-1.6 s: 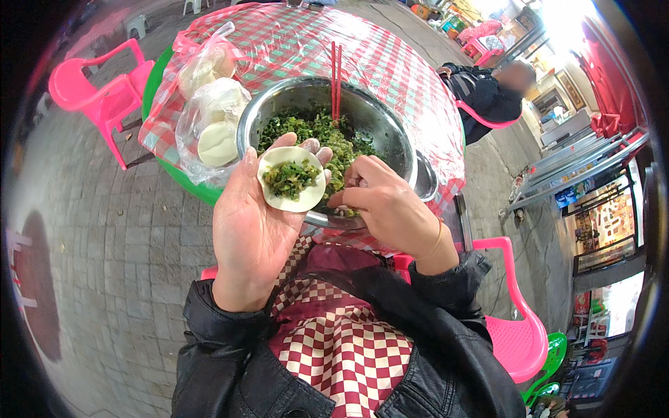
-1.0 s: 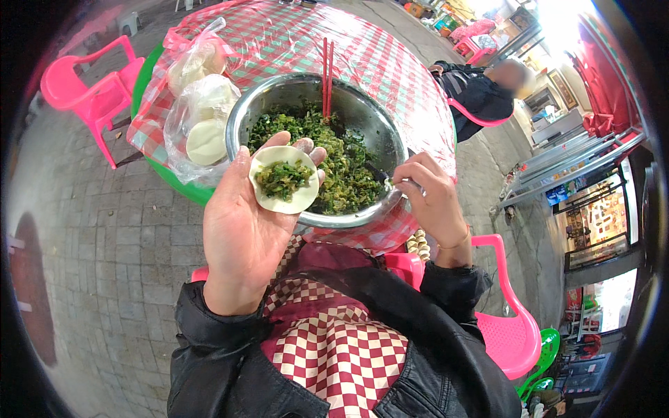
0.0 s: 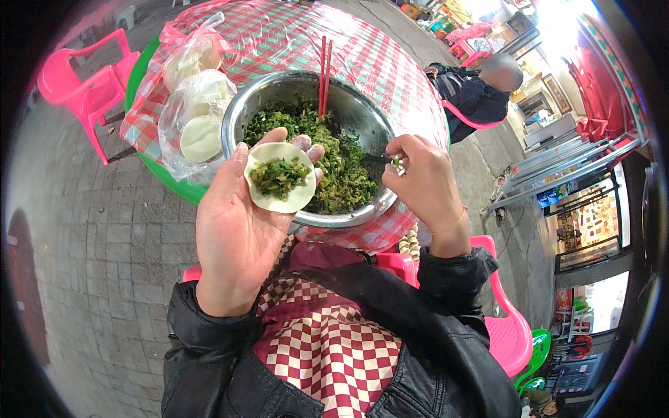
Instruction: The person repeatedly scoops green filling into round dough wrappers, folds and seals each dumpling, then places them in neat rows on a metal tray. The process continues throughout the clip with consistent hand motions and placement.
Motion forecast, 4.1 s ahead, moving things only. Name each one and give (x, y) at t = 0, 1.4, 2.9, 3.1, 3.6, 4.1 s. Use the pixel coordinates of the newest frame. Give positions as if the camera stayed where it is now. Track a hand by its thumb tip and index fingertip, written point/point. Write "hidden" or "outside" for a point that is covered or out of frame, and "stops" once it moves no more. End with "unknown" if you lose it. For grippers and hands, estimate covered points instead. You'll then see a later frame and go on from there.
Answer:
round dough wrapper with green filling (dumpling): (280, 178) (276, 178) (284, 180) (288, 182) (303, 198) (326, 231)
black-handled spoon with white ornament: (375, 160) (362, 189) stops
left hand: (236, 148)/(284, 132) (232, 150)/(281, 132) (242, 154)/(290, 134) (246, 155)/(295, 136) (267, 167)/(317, 153) (321, 209)/(344, 198)
right hand: (395, 165)/(395, 149) (384, 156)/(361, 149) (374, 172)/(362, 147) (369, 182)/(367, 142) (350, 229)/(345, 215) (350, 244)/(353, 233)

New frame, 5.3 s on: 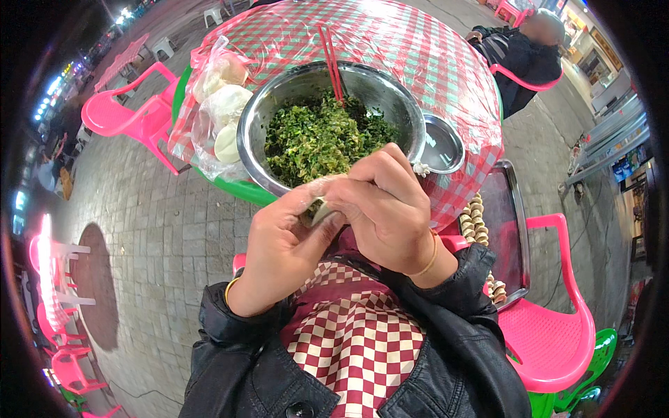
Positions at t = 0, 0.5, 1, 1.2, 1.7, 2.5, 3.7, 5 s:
round dough wrapper with green filling (dumpling): (320, 210) (311, 186) (309, 194) (307, 195) (309, 205) (308, 208) (325, 205) (325, 216)
left hand: (338, 216)/(338, 179) (307, 199)/(303, 162) (316, 210)/(307, 172) (315, 209)/(305, 175) (319, 216)/(310, 181) (327, 222)/(312, 171) (325, 220)/(313, 203) (331, 223)/(335, 185)
right hand: (335, 204)/(335, 191) (344, 193)/(350, 168) (333, 198)/(340, 183) (331, 197)/(336, 179) (335, 204)/(335, 192) (330, 205)/(326, 189) (332, 206)/(336, 192) (335, 218)/(326, 203)

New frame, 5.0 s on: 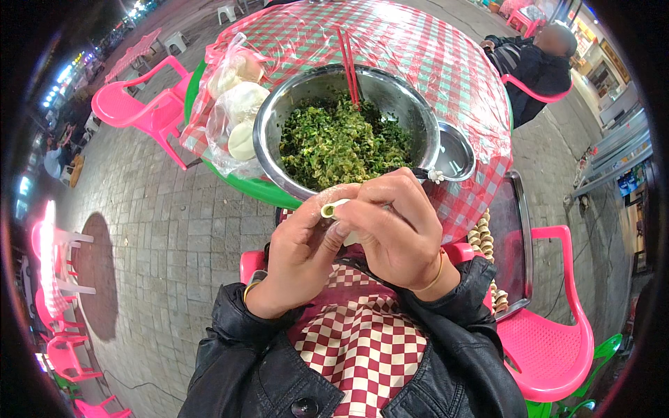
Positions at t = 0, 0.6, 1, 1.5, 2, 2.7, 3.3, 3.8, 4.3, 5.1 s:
round dough wrapper with green filling (dumpling): (341, 217) (342, 223) (342, 225) (344, 235) (340, 230) (331, 218) (322, 212) (305, 209) (295, 225) (512, 278)
left hand: (346, 224)/(351, 187) (347, 224)/(348, 188) (347, 227)/(348, 195) (342, 230)/(345, 205) (334, 224)/(341, 196) (332, 221)/(333, 185) (333, 219)/(332, 186) (313, 208)/(310, 184) (288, 227)/(280, 185) (250, 186)/(251, 165)
right hand: (350, 220)/(344, 204) (344, 215)/(340, 201) (348, 219)/(342, 203) (345, 224)/(335, 208) (342, 213)/(337, 199) (340, 204)/(344, 195) (338, 209)/(342, 198) (331, 211)/(339, 198) (313, 247)/(311, 193) (507, 278)/(511, 272)

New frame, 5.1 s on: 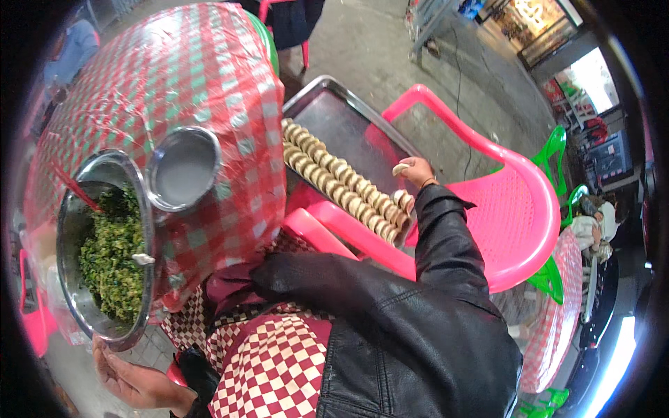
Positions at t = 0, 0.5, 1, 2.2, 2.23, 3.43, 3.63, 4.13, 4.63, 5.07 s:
round dough wrapper with green filling (dumpling): (400, 169) (391, 191) hidden hidden hidden hidden hidden hidden hidden hidden
round dough wrapper (dumpling): hidden hidden hidden (83, 304) (83, 307) (202, 237) (204, 236) (211, 235) (195, 242) (198, 240)
left hand: (106, 358)/(94, 342) (98, 356)/(88, 338) (98, 361)/(84, 355) (91, 297)/(84, 301) (90, 299)/(83, 303) (183, 234)/(201, 209) (182, 234)/(202, 210) (185, 237)/(200, 219) (168, 237)/(193, 210) (171, 235)/(194, 211)
right hand: (396, 174)/(395, 165) (395, 188)/(389, 183) (397, 166)/(395, 164) (204, 247)/(191, 230) (203, 250)/(190, 233) (209, 206)/(207, 195) (216, 258)/(206, 246) (210, 198)/(213, 184) (218, 253)/(213, 230) (217, 260)/(213, 241)

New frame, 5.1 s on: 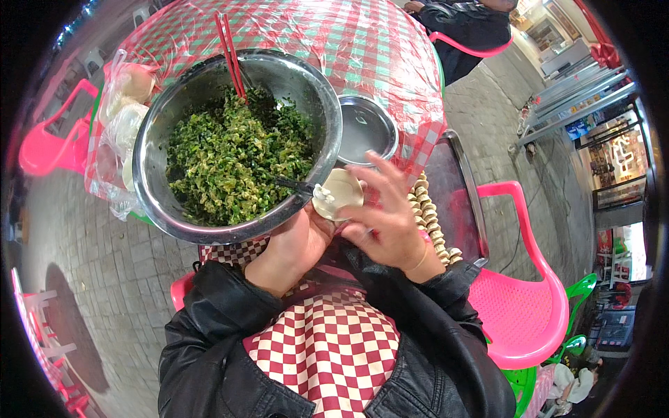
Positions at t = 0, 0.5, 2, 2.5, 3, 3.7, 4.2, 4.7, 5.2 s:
round dough wrapper (dumpling): (338, 194) (340, 198) (181, 220) (180, 200) (225, 159) (228, 168) (209, 184) (240, 210) (248, 225)
black-handled spoon with white ornament: (294, 185) (294, 185) (312, 155) (316, 143) (259, 175) (264, 166) (298, 191) hidden hidden
left hand: (301, 173)/(333, 168) (307, 173)/(334, 171) (131, 218)/(177, 183) (136, 201)/(172, 164) (173, 149)/(227, 122) (176, 159)/(222, 130) (166, 174)/(204, 142) (224, 211)/(250, 169) (245, 221)/(268, 187)
right hand: (347, 222)/(348, 204) (357, 185)/(360, 174) (324, 139)/(331, 142) (347, 118)/(341, 128) (280, 203)/(280, 185) (292, 209)/(294, 189) (290, 198)/(292, 176) (273, 219)/(262, 214) (272, 219)/(261, 206)

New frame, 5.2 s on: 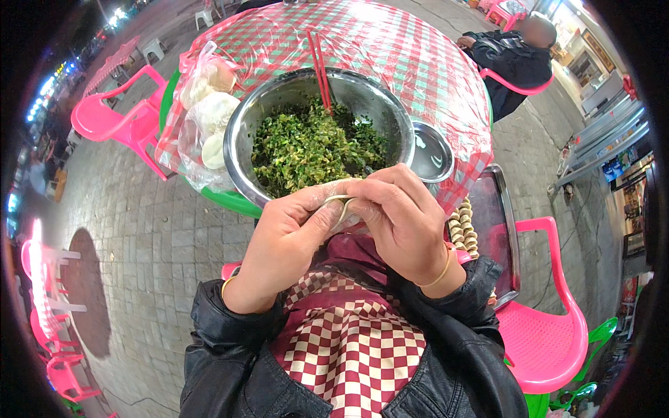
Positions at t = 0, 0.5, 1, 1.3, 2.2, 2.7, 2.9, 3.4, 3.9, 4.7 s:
round dough wrapper (dumpling): (338, 207) (325, 199) (313, 169) (313, 177) (306, 191) (305, 190) (310, 188) (316, 180) (332, 184) (339, 202)
left hand: (337, 202)/(355, 181) (334, 198)/(347, 174) (314, 181)/(309, 154) (317, 189)/(311, 160) (315, 194)/(312, 170) (321, 199)/(318, 165) (327, 199)/(324, 156) (319, 194)/(312, 174) (323, 192)/(323, 177) (335, 199)/(343, 168)
right hand: (358, 206)/(357, 191) (344, 193)/(343, 182) (341, 182)/(350, 158) (342, 177)/(350, 166) (338, 192)/(334, 177) (330, 186)/(325, 178) (329, 186)/(328, 178) (340, 182)/(345, 171) (345, 184)/(348, 174) (354, 196)/(357, 182)

